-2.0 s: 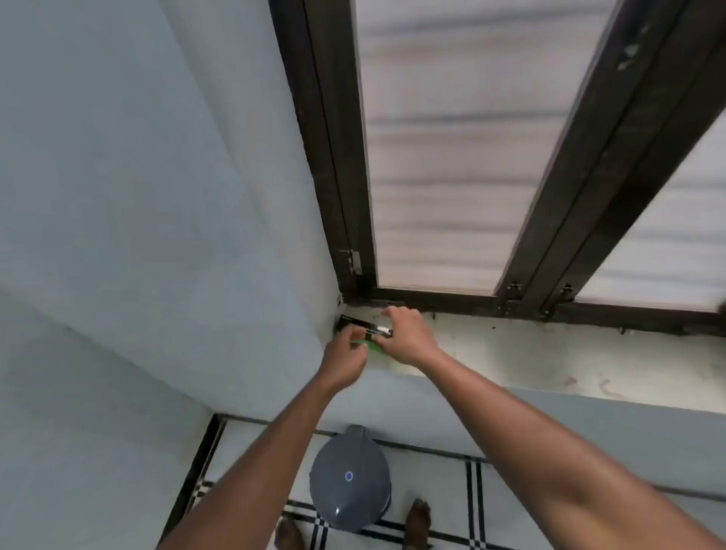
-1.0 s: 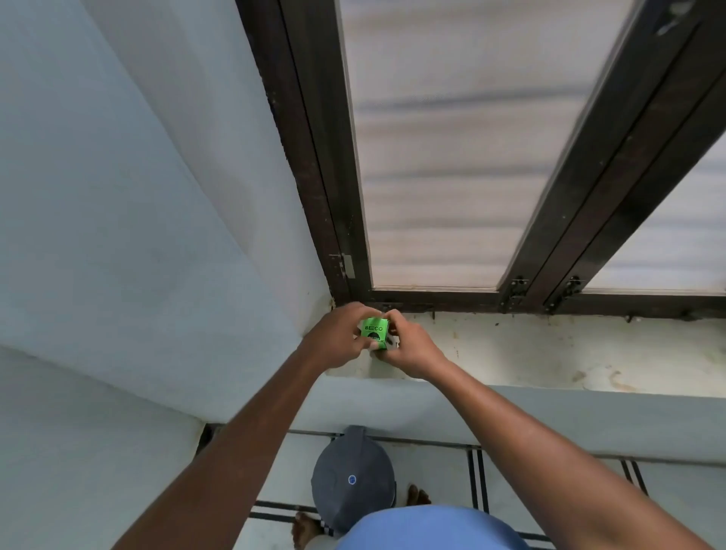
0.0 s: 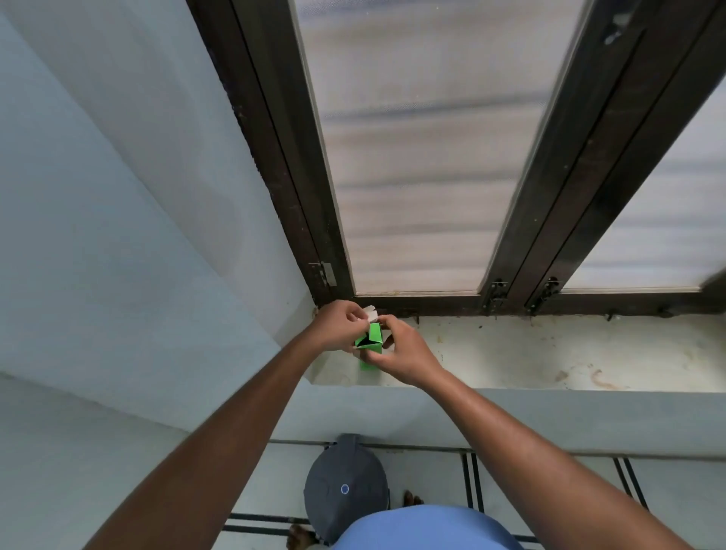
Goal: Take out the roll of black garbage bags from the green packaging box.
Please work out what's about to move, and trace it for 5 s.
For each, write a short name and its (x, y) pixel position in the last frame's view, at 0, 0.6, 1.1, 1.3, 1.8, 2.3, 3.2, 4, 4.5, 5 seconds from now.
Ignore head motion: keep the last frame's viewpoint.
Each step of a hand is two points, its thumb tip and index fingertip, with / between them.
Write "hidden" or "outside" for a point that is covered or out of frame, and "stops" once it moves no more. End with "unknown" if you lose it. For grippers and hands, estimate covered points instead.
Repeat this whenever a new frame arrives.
green and black packaging box: (370, 341) (365, 346) (366, 344) (369, 347) (374, 340) (374, 338) (381, 337) (386, 337) (366, 331) (385, 343)
roll of black garbage bags: hidden (373, 333) (372, 336) (368, 336) (364, 333) (362, 329) (378, 326) (373, 317) (352, 268) (394, 291)
left hand: (366, 321)/(366, 318) (358, 340)/(362, 332) (351, 333)/(348, 331) (372, 337)/(368, 327) (364, 346)/(355, 335) (366, 339)/(350, 335) (381, 339)/(366, 336) (378, 335)/(377, 314) (355, 265)/(347, 256) (382, 256)/(374, 287)
right hand: (356, 353)/(372, 321) (388, 323)/(383, 314) (365, 357)/(371, 322) (361, 356)/(365, 323) (356, 352)/(361, 321) (358, 346)/(361, 315) (367, 348)/(375, 319) (366, 347)/(376, 319) (347, 358)/(383, 303) (377, 323)/(381, 319)

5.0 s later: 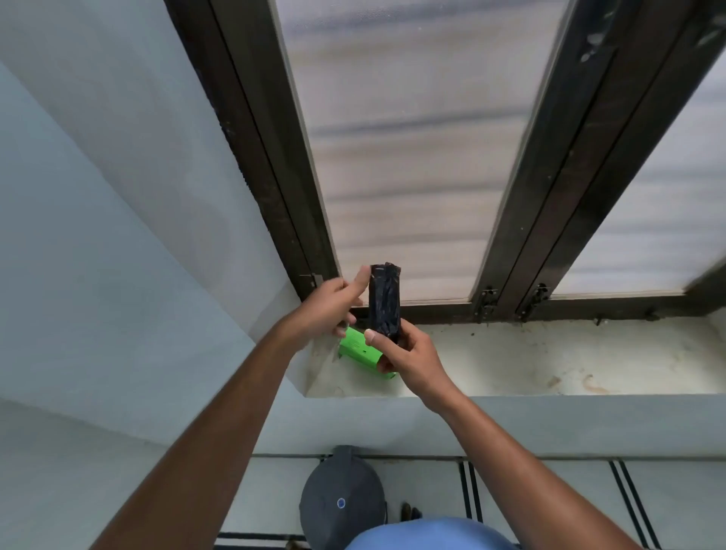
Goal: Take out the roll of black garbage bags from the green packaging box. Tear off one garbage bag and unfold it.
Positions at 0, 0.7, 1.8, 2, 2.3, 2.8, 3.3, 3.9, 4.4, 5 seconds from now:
roll of black garbage bags: (385, 302) (360, 321) (357, 330) (345, 344) (357, 366) (329, 354) (340, 373) (333, 381) (335, 384) (325, 381)
single black garbage bag: hidden (395, 306) (402, 335) (393, 331) (398, 355) (402, 363) (386, 386) (411, 383) (419, 391) (409, 383)
left hand: (372, 267)/(364, 298) (369, 311)/(371, 316) (373, 325)/(368, 324) (358, 332)/(364, 334) (373, 356)/(364, 351) (339, 336)/(344, 339) (356, 363)/(361, 356) (340, 355)/(343, 355) (347, 359)/(358, 355) (333, 355)/(342, 363)
right hand: (368, 335)/(372, 331) (399, 318)/(375, 336) (377, 340)/(368, 354) (399, 362)/(402, 366) (383, 368)/(372, 378) (409, 375)/(406, 381) (369, 318)/(367, 321) (381, 344)/(391, 343) (355, 353)/(358, 338) (381, 341)/(387, 345)

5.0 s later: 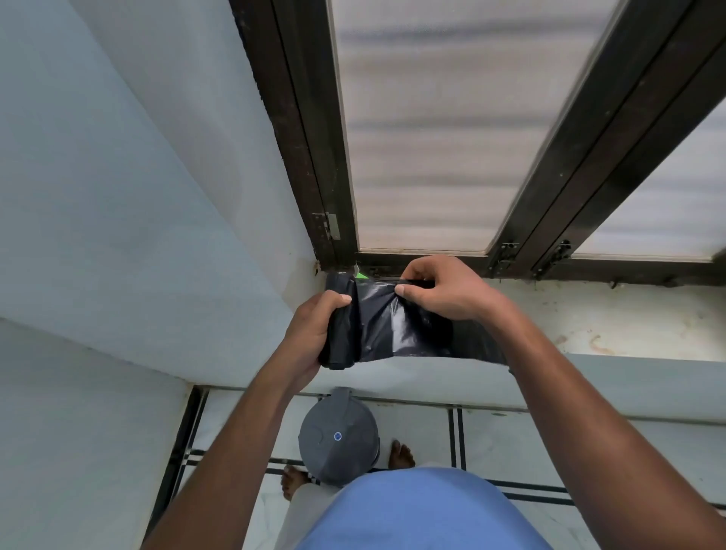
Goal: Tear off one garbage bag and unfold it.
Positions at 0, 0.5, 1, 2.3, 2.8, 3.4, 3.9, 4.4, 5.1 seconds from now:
single black garbage bag: (422, 329) (418, 319) (426, 327) (438, 329) (447, 334) (442, 349) (436, 335) (480, 338) (477, 357)
left hand: (347, 296)/(355, 304) (354, 284)/(352, 285) (348, 276)/(354, 282) (357, 273)/(356, 271) (357, 281)/(356, 278) (361, 301)/(368, 304) (352, 292)/(354, 293) (354, 282)/(353, 288) (365, 295)/(362, 304)
right hand: (396, 286)/(402, 291) (396, 279)/(403, 284) (379, 283)/(386, 290) (377, 298)/(395, 313) (376, 301)/(393, 317) (374, 301)/(386, 315) (382, 284)/(388, 300) (376, 276)/(377, 295) (381, 284)/(381, 302)

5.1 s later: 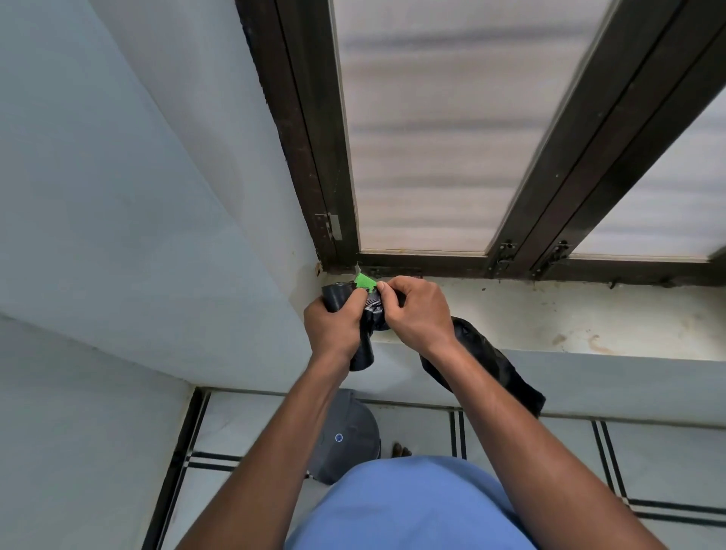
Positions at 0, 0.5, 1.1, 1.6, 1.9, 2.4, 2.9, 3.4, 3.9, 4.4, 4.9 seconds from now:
roll of black garbage bags: (349, 327) (328, 303) (344, 303) (357, 331) (335, 324) (326, 333) (321, 325) (328, 311) (356, 306) (360, 289) (378, 307)
single black garbage bag: (476, 354) (449, 341) (455, 336) (412, 342) (402, 355) (400, 367) (406, 348) (429, 290) (444, 320) (470, 307) (470, 307)
left hand: (366, 293)/(363, 302) (341, 274)/(337, 283) (372, 275)/(366, 285) (393, 317)/(387, 318) (369, 298)/(374, 306) (362, 320)/(357, 312) (356, 311)/(351, 304) (357, 291)/(349, 295) (384, 290)/(384, 296) (377, 253)/(372, 267) (367, 279)/(347, 253)
right hand: (382, 283)/(382, 301) (381, 278)/(389, 303) (403, 246)/(411, 270) (404, 237)/(416, 237) (394, 309)/(396, 304) (395, 307)/(408, 263) (383, 323)/(381, 285) (453, 279)/(454, 273) (443, 317)/(455, 298) (363, 320)/(377, 288) (405, 311)/(400, 291)

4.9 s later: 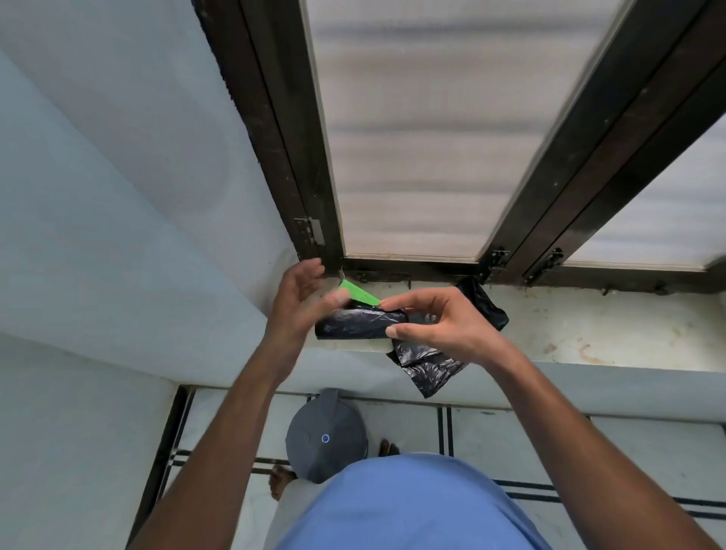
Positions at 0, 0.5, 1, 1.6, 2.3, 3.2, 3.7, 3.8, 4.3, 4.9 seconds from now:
green and black packaging box: (361, 295) (361, 295) (357, 300) (370, 305) stops
roll of black garbage bags: (361, 324) (324, 335) (305, 314) (351, 290) (366, 267) (360, 281) (366, 280) (362, 276) (358, 289) (357, 294)
left hand: (348, 296)/(327, 265) (337, 345)/(330, 329) (324, 320)/(315, 307) (345, 294)/(344, 279) (381, 273)/(373, 240) (360, 294)/(359, 274) (340, 272)/(365, 265) (343, 275)/(367, 258) (346, 276)/(362, 271) (375, 268)/(341, 297)
right hand: (389, 329)/(385, 306) (348, 316)/(361, 264) (349, 314)/(352, 269) (348, 311)/(359, 275) (354, 303)/(373, 273) (350, 308)/(380, 269) (355, 300)/(387, 265) (355, 301)/(386, 265) (353, 311)/(379, 267) (352, 313)/(377, 272)

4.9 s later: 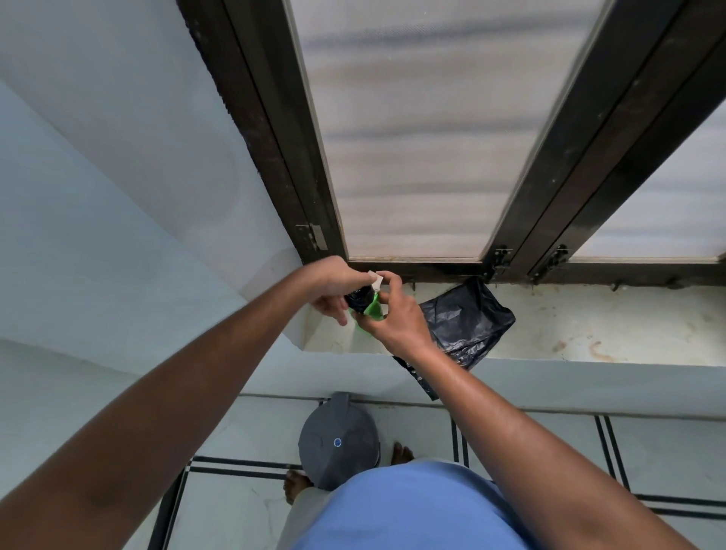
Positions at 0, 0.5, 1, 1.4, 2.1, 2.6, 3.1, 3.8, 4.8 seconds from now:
green and black packaging box: (370, 307) (370, 306) (360, 305) (360, 302) (363, 297) (365, 299) (365, 297) (356, 293) (334, 315)
single black garbage bag: (463, 327) (463, 327) (463, 327) (463, 327) (463, 327) (463, 327) (463, 327) (463, 327) (452, 338)
left hand: (377, 271)/(344, 301) (359, 297)/(358, 291) (343, 288)/(349, 279) (333, 287)/(336, 277) (361, 311)/(348, 291) (372, 312)/(356, 300) (374, 311)/(350, 292) (363, 300)/(347, 288) (368, 354)/(372, 360)
right hand: (356, 316)/(379, 274) (354, 311)/(383, 276) (372, 290)/(368, 282) (372, 284)/(371, 271) (361, 294)/(371, 274) (366, 307)/(369, 281) (366, 303)/(367, 282) (365, 304)/(359, 271) (383, 332)/(395, 329)

